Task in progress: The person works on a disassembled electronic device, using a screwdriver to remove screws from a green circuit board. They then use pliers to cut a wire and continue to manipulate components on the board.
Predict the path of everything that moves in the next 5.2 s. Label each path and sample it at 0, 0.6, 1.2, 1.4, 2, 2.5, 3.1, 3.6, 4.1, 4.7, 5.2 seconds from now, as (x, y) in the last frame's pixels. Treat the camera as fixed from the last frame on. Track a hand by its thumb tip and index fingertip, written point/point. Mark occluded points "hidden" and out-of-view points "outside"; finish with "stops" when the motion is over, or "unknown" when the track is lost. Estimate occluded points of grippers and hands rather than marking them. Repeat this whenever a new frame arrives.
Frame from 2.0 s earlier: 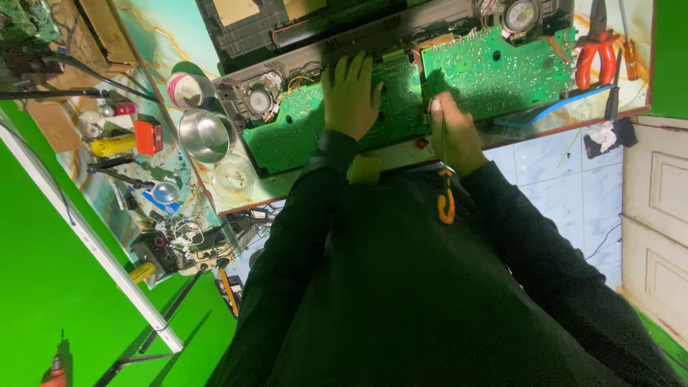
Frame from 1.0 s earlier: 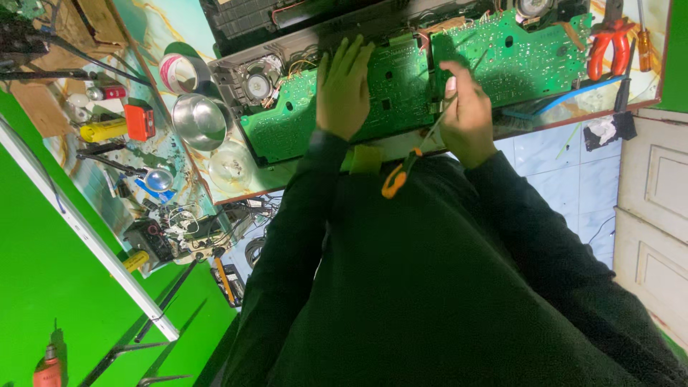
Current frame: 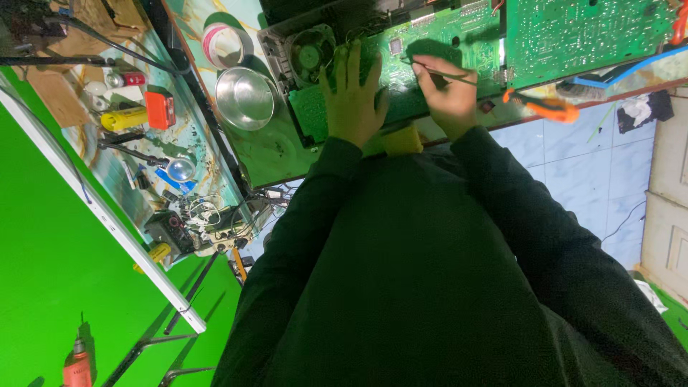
orange and black screwdriver: (510, 96) (490, 115) (483, 112) (468, 117) (457, 86) (432, 87) (432, 78) (431, 67) (452, 64) (441, 84) (438, 70)
left hand: (385, 90)/(376, 51) (392, 78)/(377, 56) (394, 74)/(378, 58) (394, 74)/(377, 57) (394, 80)/(381, 45) (423, 91)/(434, 68) (416, 83)/(426, 57) (421, 83)/(433, 51) (420, 79)/(432, 53) (431, 90)/(435, 54) (439, 79)/(435, 36)
right hand: (417, 67)/(415, 59) (419, 65)/(417, 57) (413, 64)/(415, 57) (412, 65)/(412, 60) (408, 67)/(408, 60) (406, 80)/(402, 61) (421, 78)/(417, 58) (427, 75)/(434, 52) (431, 79)/(428, 55) (441, 92)/(437, 77) (441, 76)/(437, 58)

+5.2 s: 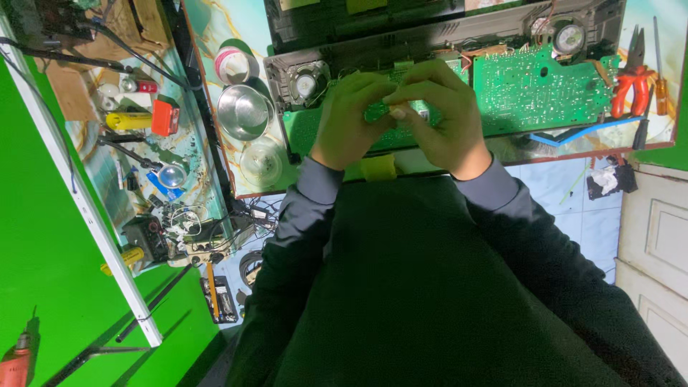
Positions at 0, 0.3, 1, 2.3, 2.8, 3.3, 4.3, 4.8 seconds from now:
orange and black screwdriver: (396, 106) (396, 114) (397, 99) (397, 91) (399, 97) (394, 91) (395, 98) (392, 87)
left hand: (399, 115)/(397, 81) (404, 113)/(406, 79) (398, 116)/(408, 90) (403, 105)/(403, 78) stops
right hand: (394, 109)/(393, 96) (388, 114)/(386, 95) (400, 107)/(394, 84) (397, 111)/(396, 77) (387, 104)/(386, 74) (395, 99)/(388, 73) (383, 114)/(381, 72) (389, 97)/(386, 63)

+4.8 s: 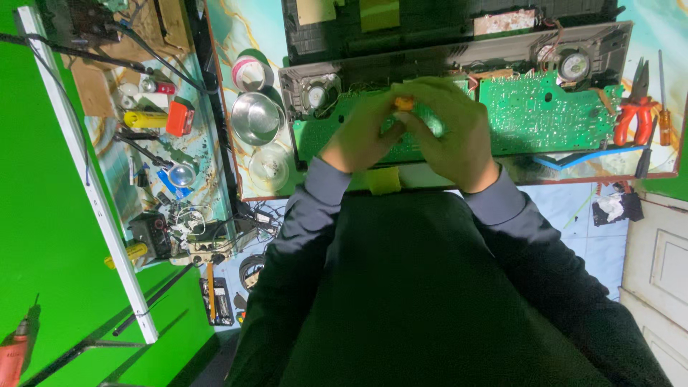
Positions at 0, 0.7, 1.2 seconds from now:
right hand: (400, 115)/(400, 83) (393, 116)/(404, 82) (398, 131)/(401, 89)

